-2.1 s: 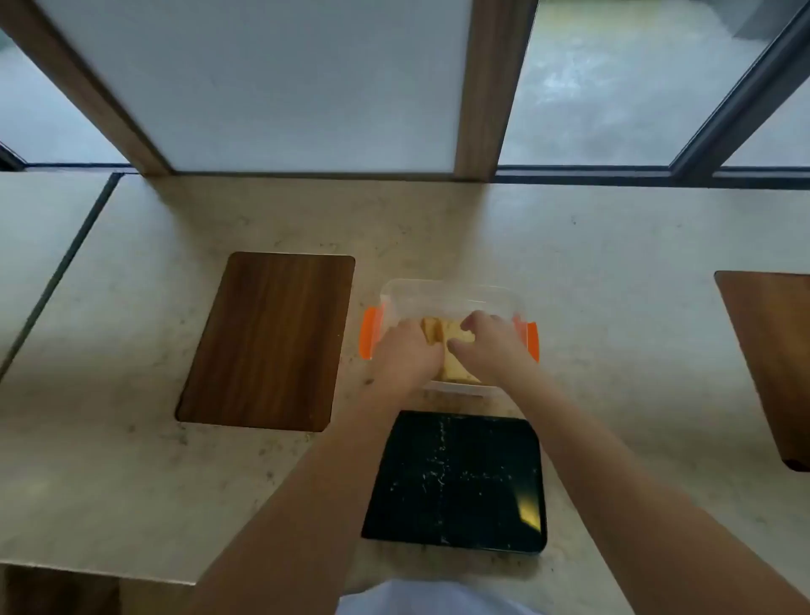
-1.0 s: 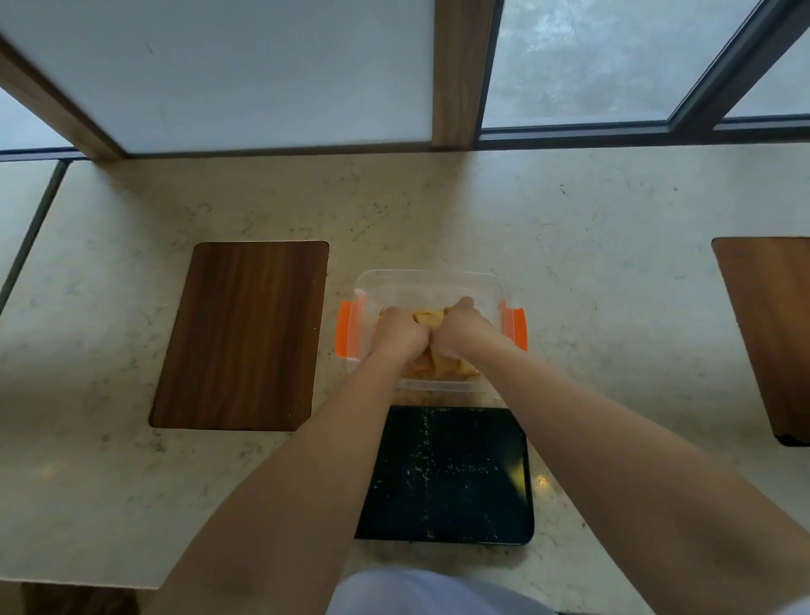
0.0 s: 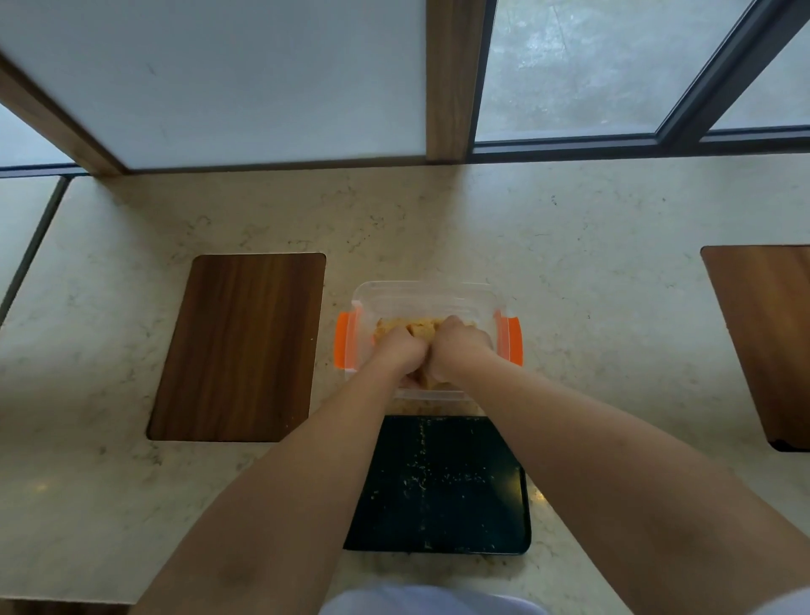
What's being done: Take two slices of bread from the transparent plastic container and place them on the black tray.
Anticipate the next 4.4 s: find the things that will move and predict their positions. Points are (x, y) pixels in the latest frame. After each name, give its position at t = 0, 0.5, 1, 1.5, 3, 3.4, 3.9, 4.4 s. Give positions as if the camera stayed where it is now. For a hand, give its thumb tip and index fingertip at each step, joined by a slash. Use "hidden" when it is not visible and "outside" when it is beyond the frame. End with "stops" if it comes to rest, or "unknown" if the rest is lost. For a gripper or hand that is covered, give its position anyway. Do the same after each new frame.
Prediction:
brown crust slice of bread: (443, 354) (447, 355) (449, 357) (393, 472) (378, 448) stops
pale slice of bread: (401, 350) (406, 349) (376, 378) (331, 514) (326, 495) (376, 482) (398, 494) (388, 503)
left hand: (426, 337)/(426, 357) (430, 339)/(428, 359) (378, 367)/(377, 357) (320, 513)/(308, 490) (318, 495)/(311, 490) (363, 484)/(349, 449) (372, 493)/(357, 472) (359, 498)/(358, 490)
right hand: (446, 359)/(458, 324) (450, 351)/(451, 347) (455, 354)/(456, 353) (396, 471)/(396, 459) (371, 493)/(373, 490) (411, 496)/(412, 483) (429, 488)/(435, 470) (429, 503)/(419, 475)

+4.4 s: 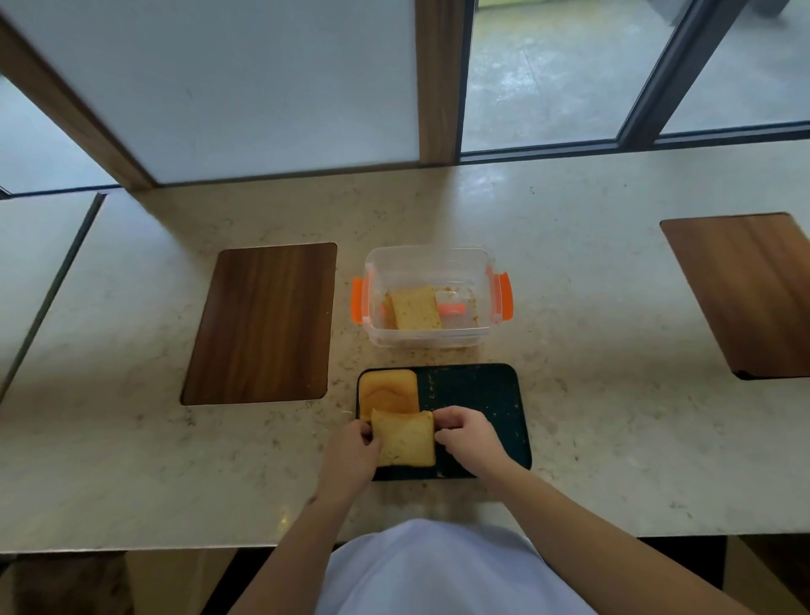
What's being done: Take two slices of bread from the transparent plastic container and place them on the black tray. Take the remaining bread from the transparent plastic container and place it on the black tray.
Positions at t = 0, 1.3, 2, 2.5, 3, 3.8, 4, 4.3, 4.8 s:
pale slice of bread: (416, 308) (416, 308) (416, 308) (425, 312) (425, 309) (436, 261) (447, 271) (449, 275) (481, 296)
pale slice of bread: (390, 309) (390, 309) hidden hidden hidden (427, 265) (436, 272) (436, 275) (420, 297)
left hand: (378, 434)/(376, 430) (385, 437)/(371, 416) (423, 288)/(408, 271) (413, 292)/(403, 298) (405, 284)/(402, 303) (453, 251)/(452, 267) (455, 265)/(463, 280) (455, 263)/(450, 283) (442, 291)/(429, 301)
right hand: (440, 434)/(430, 414) (415, 453)/(421, 424) (434, 295)/(438, 290) (428, 308)/(440, 310) (425, 296)/(433, 304) (424, 269)/(433, 256) (450, 271)/(443, 276) (446, 277)/(434, 286) (481, 310)/(467, 309)

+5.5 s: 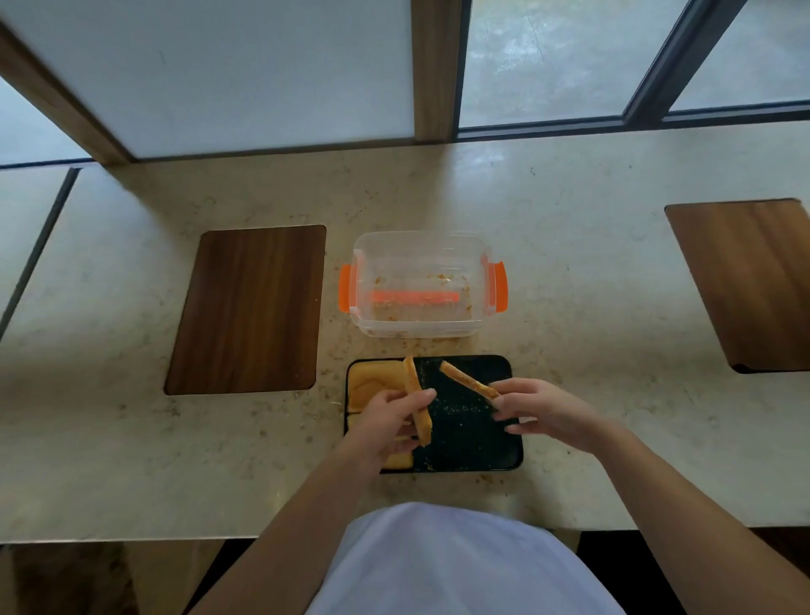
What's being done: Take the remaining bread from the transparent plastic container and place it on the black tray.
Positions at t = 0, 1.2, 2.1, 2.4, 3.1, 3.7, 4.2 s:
pale slice of bread: (418, 401) (437, 380) (472, 385) (478, 408) (483, 438) (479, 438) (486, 434)
left hand: (436, 394)/(422, 399) (460, 374)/(436, 378) (452, 377)/(443, 379) (450, 410)/(446, 412) (462, 432)/(449, 423) (461, 413)/(445, 396) (363, 394)/(354, 380)
right hand: (492, 406)/(486, 391) (490, 400)/(473, 359) (485, 387)/(490, 383) (495, 401)/(503, 395) (507, 439)/(511, 428) (484, 432)/(487, 410) (401, 407)/(416, 379)

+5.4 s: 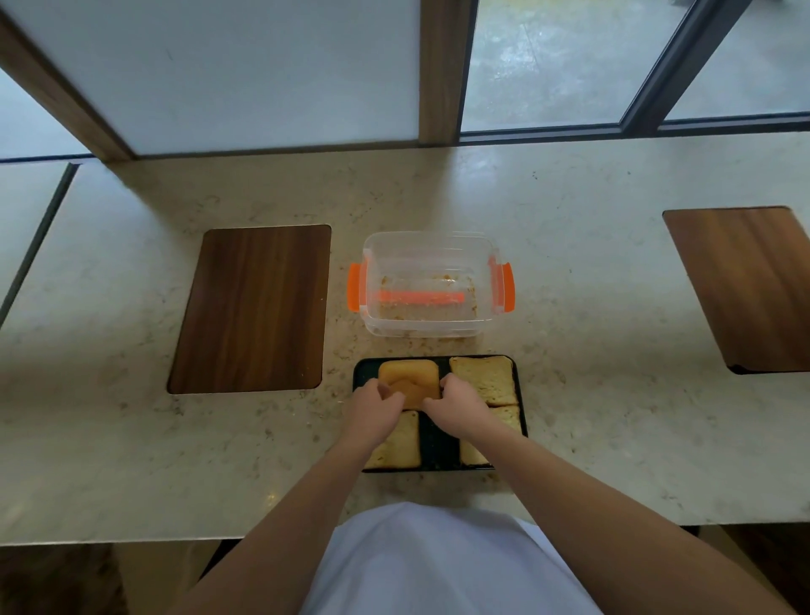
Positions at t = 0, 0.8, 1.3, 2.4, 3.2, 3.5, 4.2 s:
pale slice of bread: (391, 441) (392, 441) (408, 440) (399, 439) stops
left hand: (398, 393)/(392, 390) (381, 428)/(378, 426) (393, 424)/(390, 423) (383, 414)/(383, 397) (407, 409)/(395, 394) (468, 394)/(453, 374) (482, 385)/(459, 362)
right hand: (425, 400)/(437, 388) (408, 449)/(420, 441) (431, 438)/(442, 434) (412, 406)/(423, 382) (423, 402)/(436, 378) (496, 388)/(506, 366) (492, 389)/(504, 370)

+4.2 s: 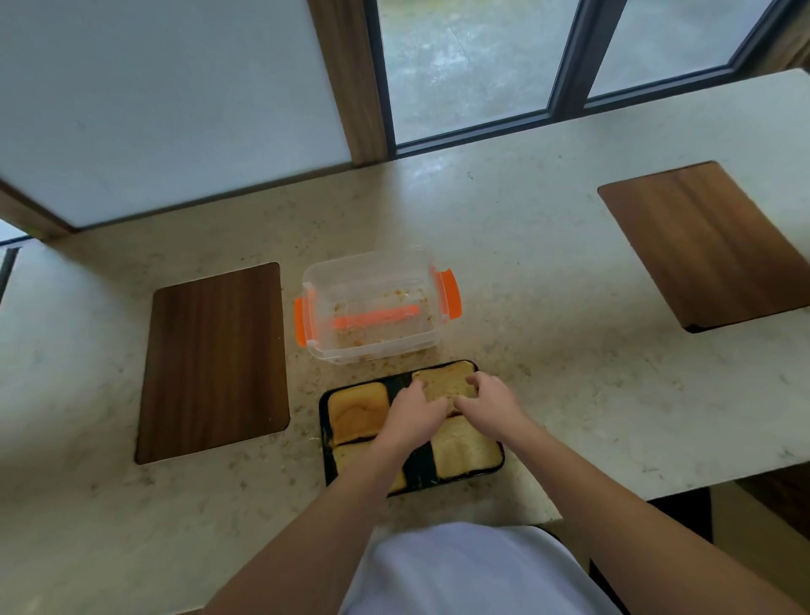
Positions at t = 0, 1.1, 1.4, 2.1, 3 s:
pale slice of bread: (445, 385) (431, 394) (431, 394) (430, 393) (441, 391)
left hand: (444, 395)/(422, 375) (448, 435)/(429, 431) (439, 434)/(421, 432) (417, 408)/(398, 392) (433, 403)/(423, 392)
right hand: (455, 397)/(467, 374) (469, 437)/(478, 415) (457, 432)/(465, 416) (439, 409)/(453, 378) (451, 411)/(460, 389)

